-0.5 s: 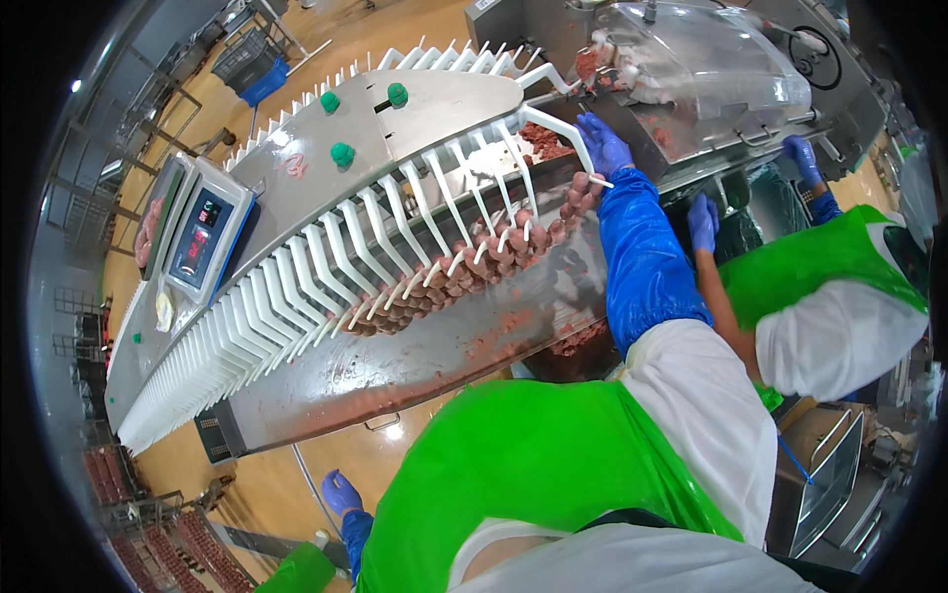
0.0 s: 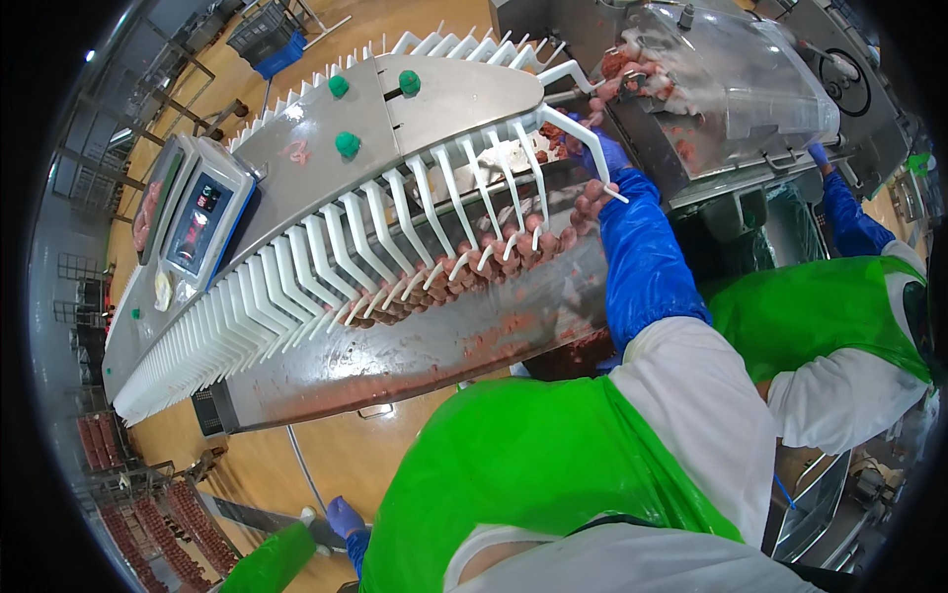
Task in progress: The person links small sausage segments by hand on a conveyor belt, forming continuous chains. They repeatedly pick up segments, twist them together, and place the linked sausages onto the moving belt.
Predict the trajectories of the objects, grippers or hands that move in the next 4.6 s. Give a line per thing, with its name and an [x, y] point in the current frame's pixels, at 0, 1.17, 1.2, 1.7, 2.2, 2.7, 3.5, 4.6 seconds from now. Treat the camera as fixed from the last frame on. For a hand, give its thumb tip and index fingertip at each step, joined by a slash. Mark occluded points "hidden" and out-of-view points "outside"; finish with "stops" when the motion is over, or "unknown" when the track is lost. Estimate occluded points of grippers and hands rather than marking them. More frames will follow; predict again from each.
chain of small pink linked sausages: [486, 267] [489, 283] [490, 280] [486, 264] [493, 275] [481, 263] [486, 254] [503, 257]
left hand: [337, 499]/[338, 499] [573, 382]/[580, 364] [569, 377]/[574, 360] [551, 283]/[561, 268] [612, 358]/[626, 341] [515, 281]/[518, 291] [549, 274]/[538, 262] [475, 313]/[472, 297]
right hand: [588, 132]/[578, 120] [594, 368]/[592, 350] [604, 366]/[602, 349] [732, 340]/[731, 328] [617, 344]/[612, 330] [548, 240]/[544, 228] [554, 262]/[553, 256] [603, 243]/[599, 235]

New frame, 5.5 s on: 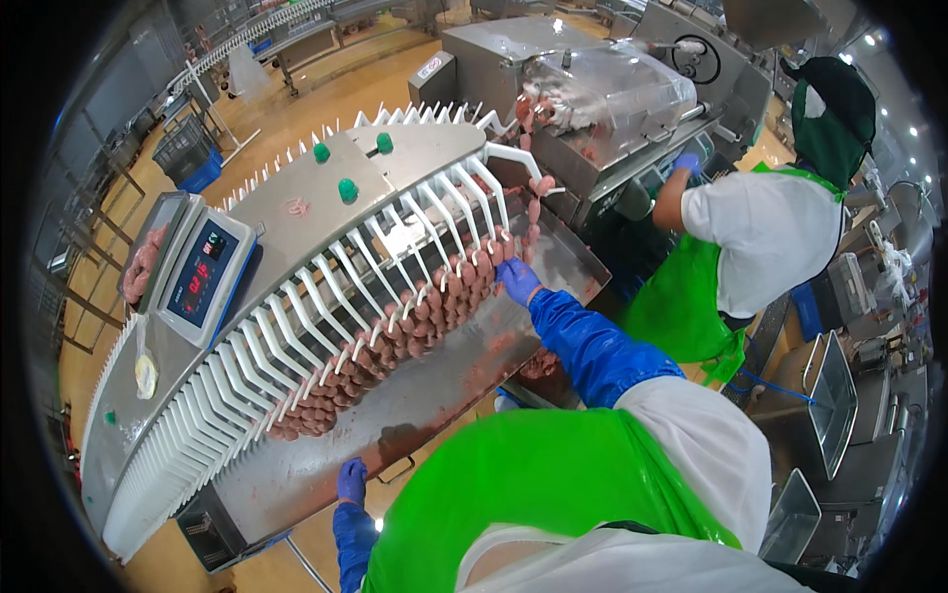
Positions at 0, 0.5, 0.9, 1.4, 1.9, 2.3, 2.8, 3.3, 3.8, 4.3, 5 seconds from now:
chain of small pink linked sausages: [418, 323] [431, 311] [421, 317] [427, 328] [412, 328] [408, 338] [409, 335] [396, 333] [382, 354] [356, 342] [393, 325]
left hand: [356, 463]/[359, 459] [348, 472]/[352, 474] [356, 444]/[354, 441] [355, 459]/[359, 459] [352, 490]/[352, 486] [359, 490]/[358, 486] [372, 498]/[369, 497] [380, 499]/[377, 499] [379, 496]/[377, 496] [381, 491]/[379, 493] [386, 502]/[383, 502]
right hand: [498, 267]/[496, 260] [524, 229]/[541, 203] [504, 288]/[502, 287] [521, 237]/[548, 197] [499, 286]/[504, 281] [506, 255]/[507, 249] [525, 227]/[544, 199] [535, 225]/[547, 207] [514, 262]/[510, 262] [513, 202]/[513, 188] [532, 193]/[524, 188]

